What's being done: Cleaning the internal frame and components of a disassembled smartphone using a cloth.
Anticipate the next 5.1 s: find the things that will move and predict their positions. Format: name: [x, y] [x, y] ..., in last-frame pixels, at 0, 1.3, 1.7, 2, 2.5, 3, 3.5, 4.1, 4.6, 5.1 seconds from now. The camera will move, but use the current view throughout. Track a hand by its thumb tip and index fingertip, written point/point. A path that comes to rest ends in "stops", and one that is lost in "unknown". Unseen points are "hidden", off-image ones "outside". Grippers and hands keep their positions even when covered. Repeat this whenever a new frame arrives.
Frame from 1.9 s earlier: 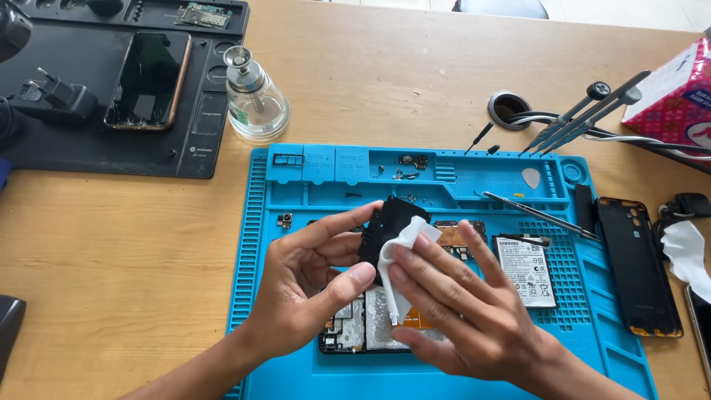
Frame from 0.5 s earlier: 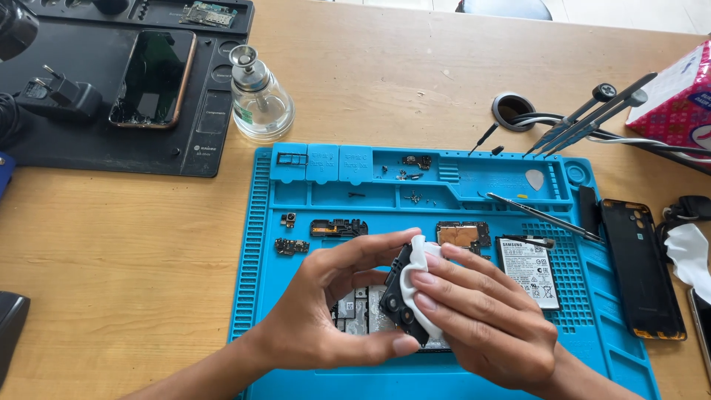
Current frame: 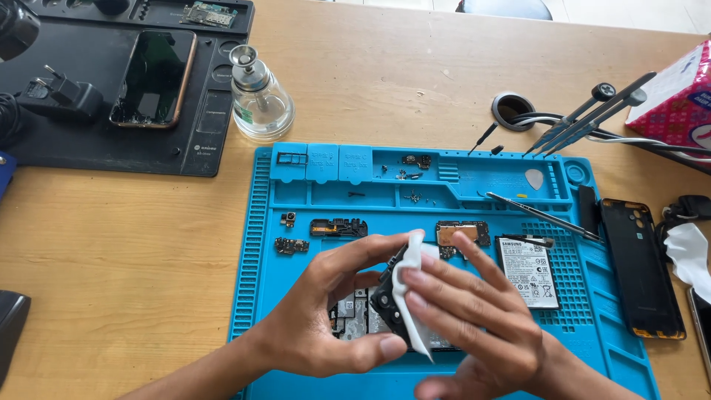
black plastic camera cover plate: [391, 294] [374, 269] [379, 283] [396, 309] [399, 308] [391, 298] [382, 286] [358, 213] [401, 260] [403, 235]
white cleaning cloth: [411, 289] [400, 285] [411, 266] [412, 272] [426, 276] [430, 264] [425, 258] [507, 246] [460, 276] [450, 248]
left hand: [397, 342]/[409, 239] [377, 328]/[384, 205] [376, 341]/[393, 217] [400, 363]/[411, 249] [398, 366]/[413, 244] [384, 355]/[405, 235] [363, 333]/[402, 231] [365, 230]/[365, 196] [388, 260]/[410, 216] [337, 248]/[342, 217]
right hand: [421, 396]/[412, 303] [448, 396]/[399, 317] outside/[406, 295] [458, 397]/[411, 301] [474, 388]/[457, 353] [471, 398]/[459, 344] [432, 319]/[433, 291] [463, 239]/[460, 210] [417, 288]/[424, 233] [416, 268]/[426, 210]

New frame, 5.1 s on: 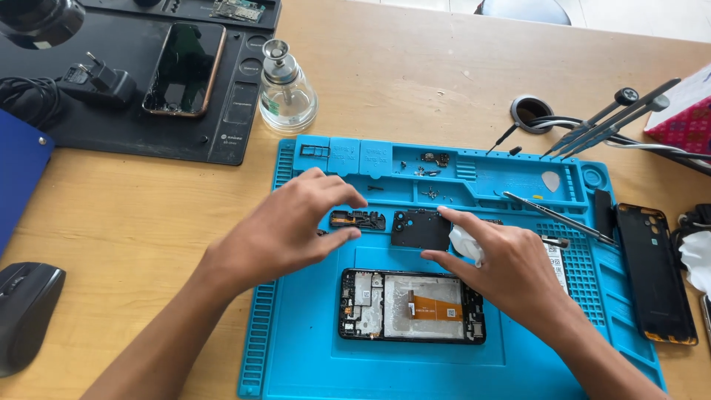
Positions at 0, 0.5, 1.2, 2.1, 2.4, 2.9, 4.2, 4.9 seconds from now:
black plastic camera cover plate: [421, 230] [425, 212] stops
white cleaning cloth: [467, 244] [490, 229] [468, 221] [440, 259] [438, 254] [444, 271] [483, 214] [454, 247]
narrow black speaker module: [358, 220] [363, 222] [420, 242] [429, 226] [425, 227] [430, 231] [423, 234] [433, 250]
left hand: [358, 238]/[363, 209] [360, 234]/[368, 217] [402, 254]/[423, 191] [416, 262]/[422, 201] [413, 258]/[414, 194] [414, 257]/[418, 196] [413, 248]/[420, 208] [414, 264]/[430, 226]
right hand: [431, 263]/[443, 207] [460, 237]/[460, 192] [480, 227]/[475, 179] [448, 375]/[435, 310] [438, 383]/[431, 317] [455, 292]/[464, 269] [511, 195]/[501, 168] [443, 319]/[439, 295]

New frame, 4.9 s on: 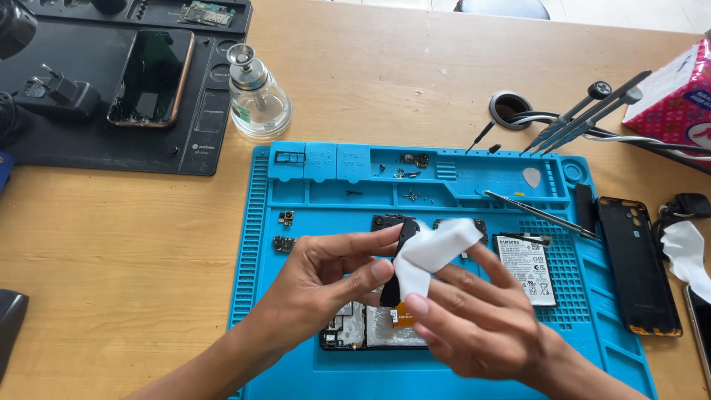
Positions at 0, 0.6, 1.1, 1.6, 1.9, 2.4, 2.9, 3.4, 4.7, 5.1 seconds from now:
white cleaning cloth: [429, 253] [422, 288] [434, 243] [428, 267] [423, 286] [407, 303] [433, 243] [646, 264] [558, 217] [556, 217]
narrow black speaker module: [398, 262] [401, 264] [394, 267] [397, 260] [401, 264] [394, 274] [394, 282] [339, 214] [341, 219] [341, 220]
metal tweezers: [541, 214] [541, 214] [541, 214] [541, 214] [541, 214] [541, 214] [541, 214] [541, 214] [591, 119] [587, 116]
left hand: [387, 274]/[404, 232] [391, 329]/[409, 233] [388, 317]/[403, 232] [392, 319]/[405, 227] [393, 320]/[411, 232] [391, 329]/[417, 242] [397, 332]/[411, 243] [347, 250]/[344, 176] [348, 253]/[345, 186] [348, 253]/[347, 186]
right hand: [421, 329]/[415, 304] [425, 368]/[415, 367] outside/[440, 297] outside/[445, 330] [454, 375]/[442, 360] [425, 374]/[413, 365] [460, 295]/[465, 248] [555, 222]/[558, 207] [547, 133]/[562, 134] [547, 131]/[560, 129]

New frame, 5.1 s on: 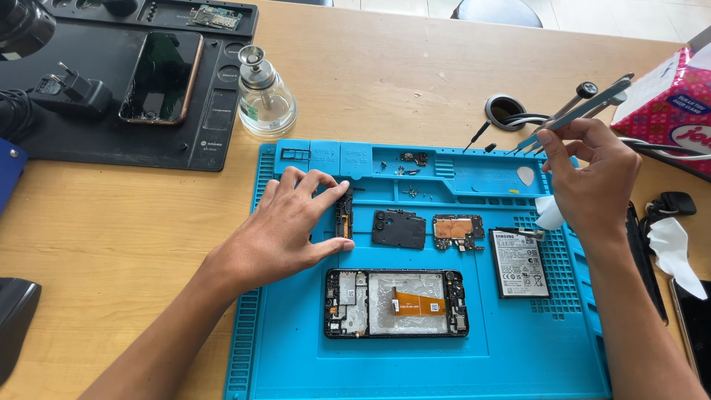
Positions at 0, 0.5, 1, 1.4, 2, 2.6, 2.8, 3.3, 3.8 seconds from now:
white cleaning cloth: [549, 212] [546, 211] [575, 215] [572, 217] [564, 222] [443, 276] [419, 252] [426, 231] [432, 240]
metal tweezers: [575, 114] [558, 115] stops
left hand: [351, 246]/[350, 182] [353, 245]/[353, 182] [350, 251]/[345, 192] [327, 258]/[346, 208] [315, 226]/[346, 220] [359, 352]/[378, 259] [352, 336]/[375, 275] [359, 314]/[392, 291] [390, 298]/[390, 283]
right hand: [540, 131]/[552, 129] [529, 131]/[540, 130] [554, 127]/[567, 132] [574, 125]/[581, 142] [563, 135]/[569, 151] [463, 261]/[451, 240] [461, 250]/[458, 235] [451, 250]/[443, 231] [455, 231]/[457, 216]

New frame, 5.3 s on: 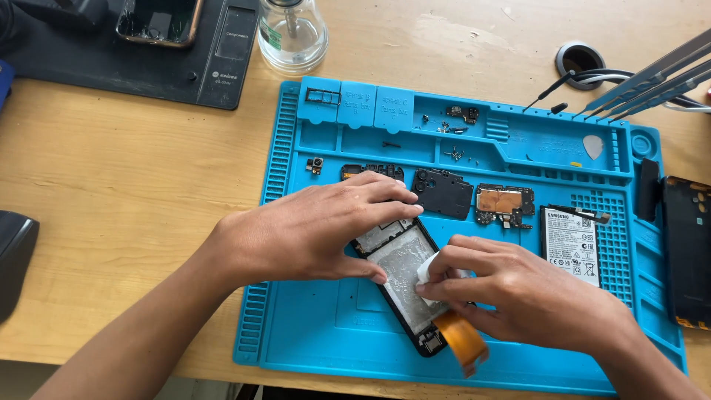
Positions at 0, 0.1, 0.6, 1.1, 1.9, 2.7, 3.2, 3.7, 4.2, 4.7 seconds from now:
white cleaning cloth: [433, 272] [431, 270] [432, 269] [456, 247] [447, 247] [436, 255] [449, 242] outside outside outside
phone frame with orange flex cable: [404, 272] [405, 272] [406, 275] [409, 277] [427, 310] [427, 308] [437, 314] [436, 318] [432, 319] [430, 322]
left hand: [377, 283]/[421, 213] [372, 290]/[423, 215] [369, 286]/[425, 215] [367, 285]/[428, 208] [387, 320]/[451, 176] [385, 316]/[452, 175] [385, 320]/[451, 184] [383, 312]/[455, 185] [382, 312]/[456, 191] [379, 313]/[449, 180]
right hand: [437, 319]/[418, 301] [439, 298]/[419, 288] [436, 281]/[411, 271] [453, 244]/[443, 233] [440, 264]/[421, 251] [428, 274]/[405, 268] [453, 248]/[428, 242] outside outside outside

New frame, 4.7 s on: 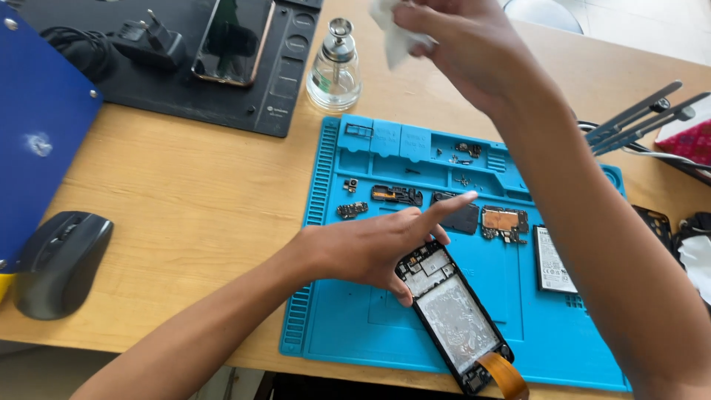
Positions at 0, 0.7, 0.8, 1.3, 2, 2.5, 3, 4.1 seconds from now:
white cleaning cloth: [398, 31] [459, 256] [461, 258] [458, 260] [454, 261] [460, 257] stops
phone frame with orange flex cable: [451, 316] [451, 301] [452, 298] [454, 296] [453, 299] [454, 300] stops
right hand: [397, 15]/[395, 1] [456, 274]/[434, 262] [456, 274]/[435, 262] [458, 276]/[438, 268] [446, 275]/[432, 272] [454, 268]/[442, 263] stops

